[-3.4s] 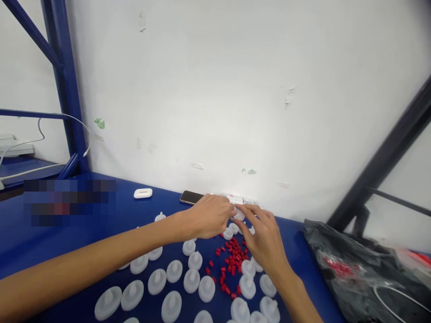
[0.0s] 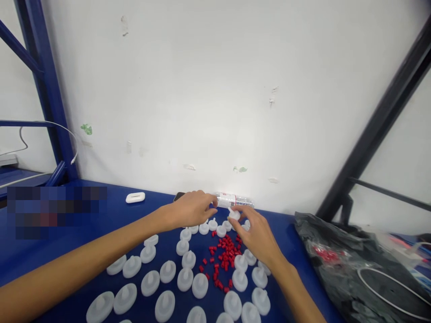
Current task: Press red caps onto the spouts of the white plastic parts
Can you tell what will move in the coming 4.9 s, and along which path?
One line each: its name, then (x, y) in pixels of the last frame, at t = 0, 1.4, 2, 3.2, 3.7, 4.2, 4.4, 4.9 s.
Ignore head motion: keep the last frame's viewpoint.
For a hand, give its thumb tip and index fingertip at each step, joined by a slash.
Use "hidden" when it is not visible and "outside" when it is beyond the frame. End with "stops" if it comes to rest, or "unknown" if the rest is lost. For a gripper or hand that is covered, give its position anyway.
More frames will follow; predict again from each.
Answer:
white oval plastic part with spout: (234, 215) (228, 216) (210, 212) (210, 216) stops
left hand: (218, 214)/(217, 214) (225, 213)/(222, 216) (208, 207)/(209, 213) (208, 192)/(208, 197) (158, 184)/(166, 190) (161, 208)/(169, 215) (157, 228)/(166, 225) (157, 221)/(164, 228)
right hand: (232, 218)/(231, 209) (224, 221)/(225, 205) (230, 217)/(226, 205) (257, 207)/(253, 202) (269, 211)/(261, 211) (266, 211)/(255, 216) (270, 211)/(257, 216) (266, 210)/(255, 215)

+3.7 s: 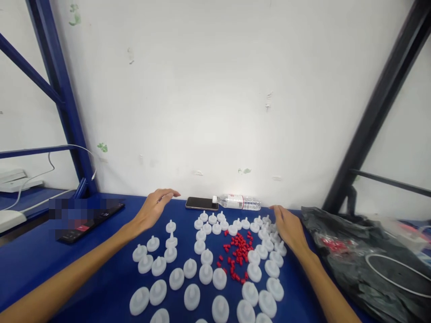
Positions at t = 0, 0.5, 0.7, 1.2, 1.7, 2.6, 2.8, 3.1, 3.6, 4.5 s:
left hand: (173, 192)/(180, 197) (178, 213)/(185, 219) (177, 231)/(183, 228) (176, 225)/(182, 231) (173, 211)/(187, 217) (177, 214)/(187, 220) stops
right hand: (276, 208)/(269, 209) (273, 208)/(263, 213) (277, 208)/(266, 213) (273, 207)/(263, 213) (266, 207)/(253, 211) (258, 209)/(246, 212) (256, 210)/(244, 213) (255, 211)/(243, 214) (259, 208)/(242, 212) (262, 208)/(253, 207)

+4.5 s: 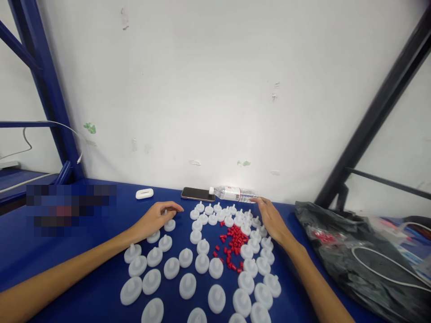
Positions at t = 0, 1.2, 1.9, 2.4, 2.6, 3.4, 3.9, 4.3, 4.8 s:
white oval plastic part with spout: (166, 215) (166, 215) (166, 215) (168, 215) (169, 214) (173, 214) (173, 216) stops
left hand: (179, 211)/(183, 212) (174, 213)/(182, 213) (178, 209)/(181, 212) (184, 218)/(187, 218) (181, 222)/(185, 218) (179, 220)/(182, 213) (178, 224)/(183, 216) (179, 222)/(183, 214) (180, 213)/(182, 215)

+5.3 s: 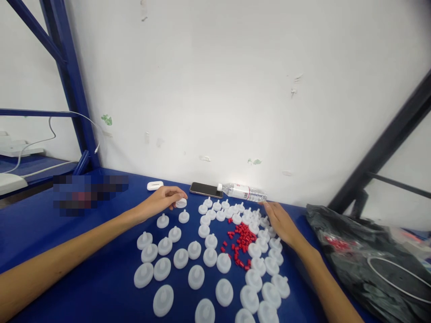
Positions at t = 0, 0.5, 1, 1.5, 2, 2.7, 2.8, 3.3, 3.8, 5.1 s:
white oval plastic part with spout: (181, 203) (184, 204) (184, 212) (185, 211) (184, 210) stops
left hand: (186, 195)/(187, 200) (191, 201)/(190, 199) (190, 210)/(188, 208) (190, 206)/(188, 206) (186, 205)/(189, 204) (184, 204)/(188, 205) (183, 205)/(188, 206) (186, 211)/(189, 207) (185, 219)/(191, 209) (188, 212)/(190, 206)

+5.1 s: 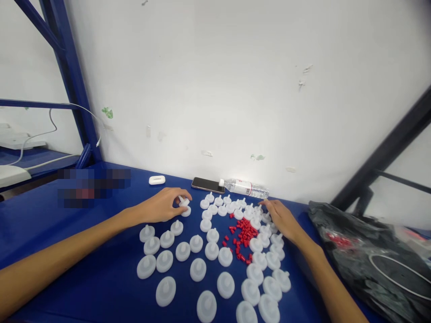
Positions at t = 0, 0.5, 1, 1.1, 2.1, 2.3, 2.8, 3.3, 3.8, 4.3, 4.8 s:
white oval plastic part with spout: (184, 202) (178, 200) (177, 203) (177, 204) (178, 204) (178, 204) (183, 203) (185, 201) (188, 211) stops
left hand: (190, 206)/(192, 200) (184, 199)/(185, 197) (186, 202)/(185, 202) (186, 203)/(185, 202) (186, 205)/(192, 206) (187, 205)/(192, 207) (185, 198)/(191, 200) (186, 196)/(187, 199) (193, 208)/(194, 209) (192, 215)/(195, 211) (191, 213)/(195, 209)

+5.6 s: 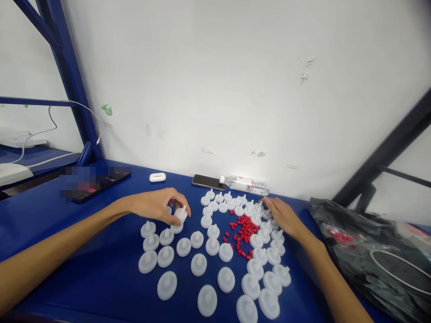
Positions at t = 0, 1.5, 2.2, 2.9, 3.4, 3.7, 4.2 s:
white oval plastic part with spout: (181, 214) (196, 217) (189, 209) (188, 197) (185, 189) (179, 191) (178, 189)
white oval plastic part with spout: (180, 218) (198, 222) (188, 213) (188, 202) (185, 194) (179, 196) (178, 194)
white oval plastic part with spout: (176, 226) (199, 227) (189, 217) (188, 206) (185, 198) (181, 202) (181, 204)
white oval plastic part with spout: (197, 240) (197, 240) (188, 221) (187, 212) stops
left hand: (181, 222)/(190, 218) (200, 235)/(209, 218) (194, 220)/(202, 212) (195, 210)/(197, 197) (192, 199)/(193, 190) (189, 197)/(190, 194) (188, 195)/(187, 193)

